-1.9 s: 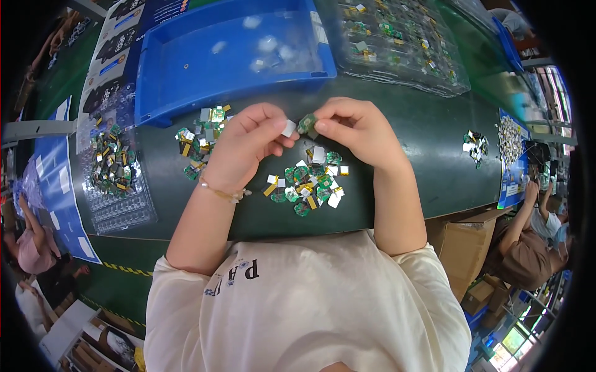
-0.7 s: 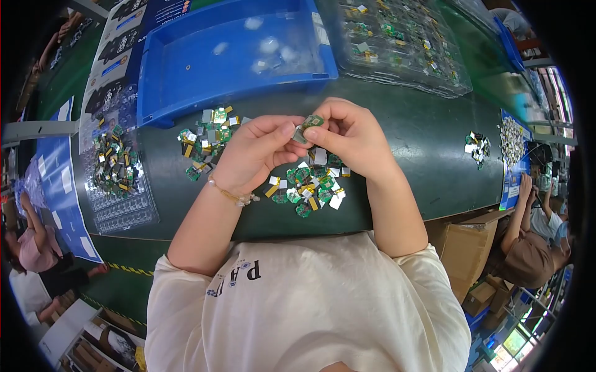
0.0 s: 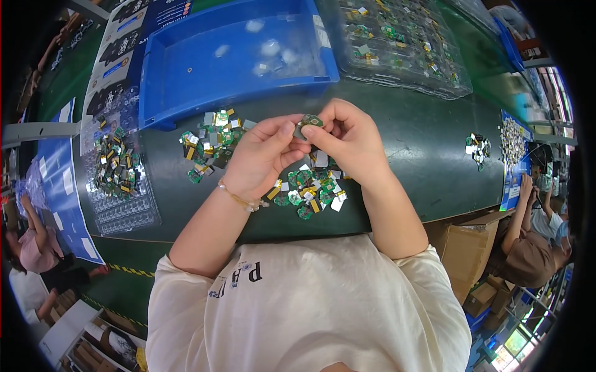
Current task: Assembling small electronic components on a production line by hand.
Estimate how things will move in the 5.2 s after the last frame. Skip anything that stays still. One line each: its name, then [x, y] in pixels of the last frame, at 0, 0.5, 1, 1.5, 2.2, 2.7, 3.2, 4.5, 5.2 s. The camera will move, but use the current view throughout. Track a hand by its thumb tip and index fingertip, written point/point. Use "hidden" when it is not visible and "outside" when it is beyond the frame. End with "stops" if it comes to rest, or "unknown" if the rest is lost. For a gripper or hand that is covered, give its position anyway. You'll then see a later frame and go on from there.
small green circuit board with silver square piece: [308, 125] [309, 120] [309, 119] [304, 126] [304, 115] [302, 113] [287, 104] [264, 97] hidden
left hand: [284, 124]/[302, 119] [296, 130]/[297, 129] [286, 127]/[296, 126] [286, 128]/[296, 113] [281, 123]/[297, 116] [289, 124]/[296, 113] [275, 115]/[283, 102] [251, 103]/[262, 98] [200, 142]/[201, 129]
right hand: [306, 131]/[319, 131] [309, 127]/[322, 128] [307, 131]/[309, 114] [306, 137]/[310, 121] [307, 122]/[311, 116] [316, 125]/[320, 119] [304, 132]/[310, 130] [324, 122]/[327, 115] [322, 157]/[331, 147]

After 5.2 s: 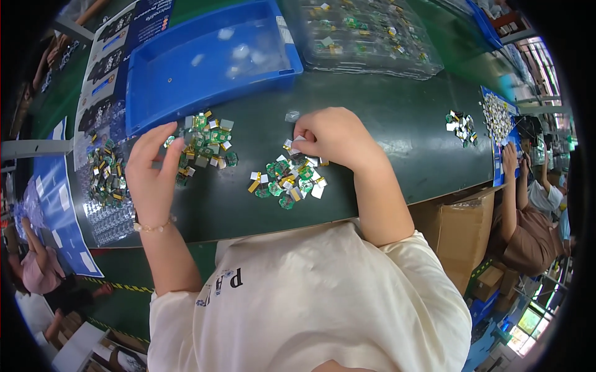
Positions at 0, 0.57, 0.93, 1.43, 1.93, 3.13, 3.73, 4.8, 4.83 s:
small green circuit board with silver square piece: [296, 147] [289, 140] [283, 134] [273, 122] hidden [280, 124] [285, 111] stops
left hand: [181, 142]/[180, 130] [282, 124]/[283, 132] [272, 126]/[283, 130] [258, 116]/[274, 116] [270, 121]/[277, 115] [263, 120]/[280, 115] [267, 117]/[263, 106] [266, 116]/[277, 114] [265, 115]/[276, 113]
right hand: [298, 147]/[306, 137] [288, 130]/[272, 119] [292, 129]/[265, 119] [279, 129]/[270, 108] [280, 130]/[272, 111] [291, 115]/[273, 98] [287, 125]/[289, 108] [284, 122]/[287, 120] [284, 121]/[288, 119]

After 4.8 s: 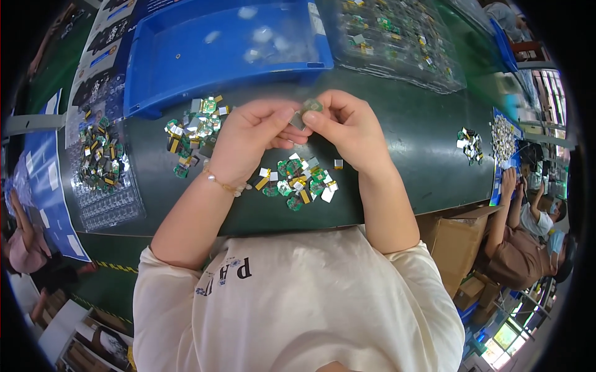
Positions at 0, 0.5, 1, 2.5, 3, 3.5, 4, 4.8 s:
small green circuit board with silver square piece: [308, 110] [306, 109] [304, 110] [299, 100] [297, 100] [268, 95] [233, 111] hidden
small green circuit board with silver square piece: [294, 134] [294, 134] [294, 134] [294, 134] [294, 134] [294, 134] [296, 125] [293, 117]
left hand: [286, 109]/[297, 108] [284, 106]/[297, 106] [283, 106]/[297, 105] [288, 113]/[296, 106] [286, 112]/[292, 101] [261, 96]/[270, 96] [234, 110]/[225, 109] [282, 120]/[280, 119]
right hand: [306, 118]/[309, 116] [305, 114]/[316, 118] [305, 113]/[316, 117] [311, 110]/[319, 105] [310, 113]/[317, 111] [317, 114]/[323, 109] [298, 127]/[304, 112] [310, 114]/[312, 105]

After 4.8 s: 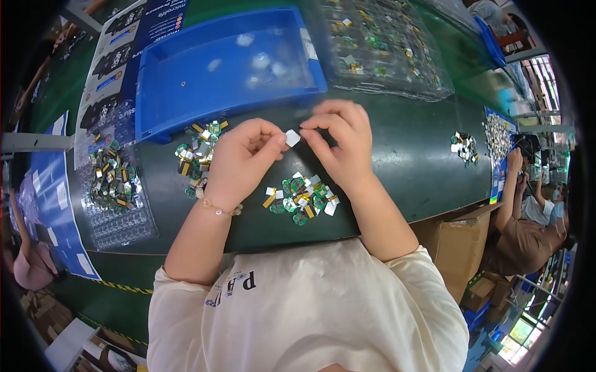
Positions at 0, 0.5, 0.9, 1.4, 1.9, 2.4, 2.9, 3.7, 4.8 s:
small green circuit board with silver square piece: [293, 138] [300, 125] [299, 123] [278, 117] [290, 136] [302, 120] [305, 133] [309, 122] [310, 123]
left hand: [284, 141]/[281, 140] [287, 142]/[286, 142] [282, 139]/[285, 141] [267, 125]/[273, 126] [279, 140]/[282, 139] [278, 137]/[280, 132] [285, 140]/[294, 132] [278, 132]/[296, 126] [279, 135]/[292, 125]
right hand: [308, 134]/[310, 126] [303, 141]/[299, 129] [296, 150]/[294, 134] [312, 126]/[319, 121] [306, 126]/[290, 114] [305, 133]/[303, 130] [305, 145]/[309, 142] [303, 132]/[317, 133] [298, 137]/[312, 129]

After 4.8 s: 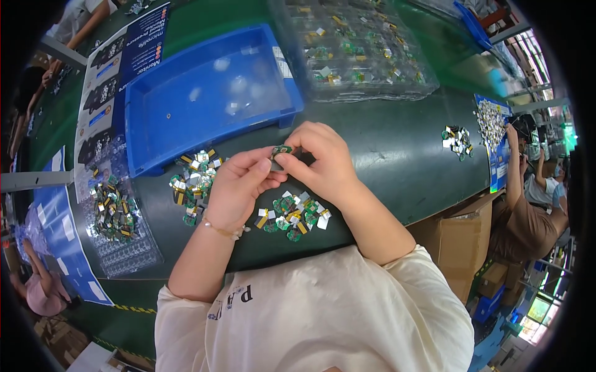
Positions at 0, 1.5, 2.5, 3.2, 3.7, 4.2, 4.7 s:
small green circuit board with silver square piece: [280, 154] [270, 155] [270, 152] [275, 152] [281, 155] [258, 141] [259, 141]
left hand: [262, 160]/[275, 147] [251, 160]/[263, 147] [252, 160]/[266, 148] [261, 163]/[266, 151] [268, 169]/[270, 154] [241, 152]/[255, 140] [242, 152]/[260, 141]
right hand: [281, 159]/[293, 150] [275, 166]/[287, 152] [278, 164]/[288, 152] [286, 157]/[292, 149] [288, 156]/[292, 150] [280, 159]/[284, 147] [276, 165]/[268, 150]

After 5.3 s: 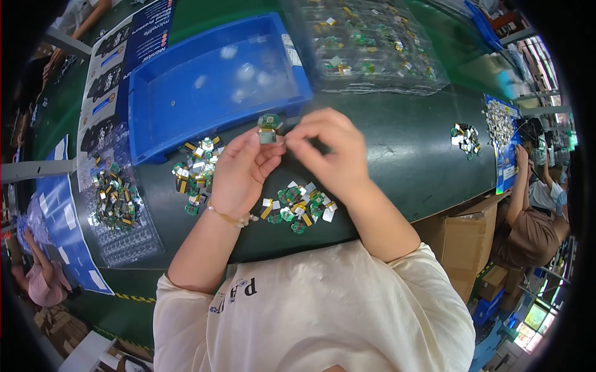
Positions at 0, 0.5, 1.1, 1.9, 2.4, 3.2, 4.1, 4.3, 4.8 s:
small green circuit board with silver square piece: [269, 127] [260, 140] [245, 152] [224, 170] hidden hidden hidden hidden hidden
small green circuit board with silver square piece: hidden hidden hidden hidden [285, 183] [280, 166] [282, 136] [280, 137] [262, 127]
left hand: [249, 135]/[267, 127] [252, 137]/[257, 134] [180, 172]/[183, 163] [217, 173]/[230, 157] [186, 169]/[188, 163] [271, 158]/[277, 164] [273, 145]/[274, 136] [273, 145]/[274, 136] [261, 138]/[261, 127]
right hand: [296, 140]/[296, 133] [308, 140]/[313, 129] [295, 194]/[292, 188] [277, 188]/[274, 179] [293, 188]/[286, 177] [287, 174]/[285, 156] [291, 148]/[297, 136] [291, 148]/[295, 137] [295, 127]/[296, 117]

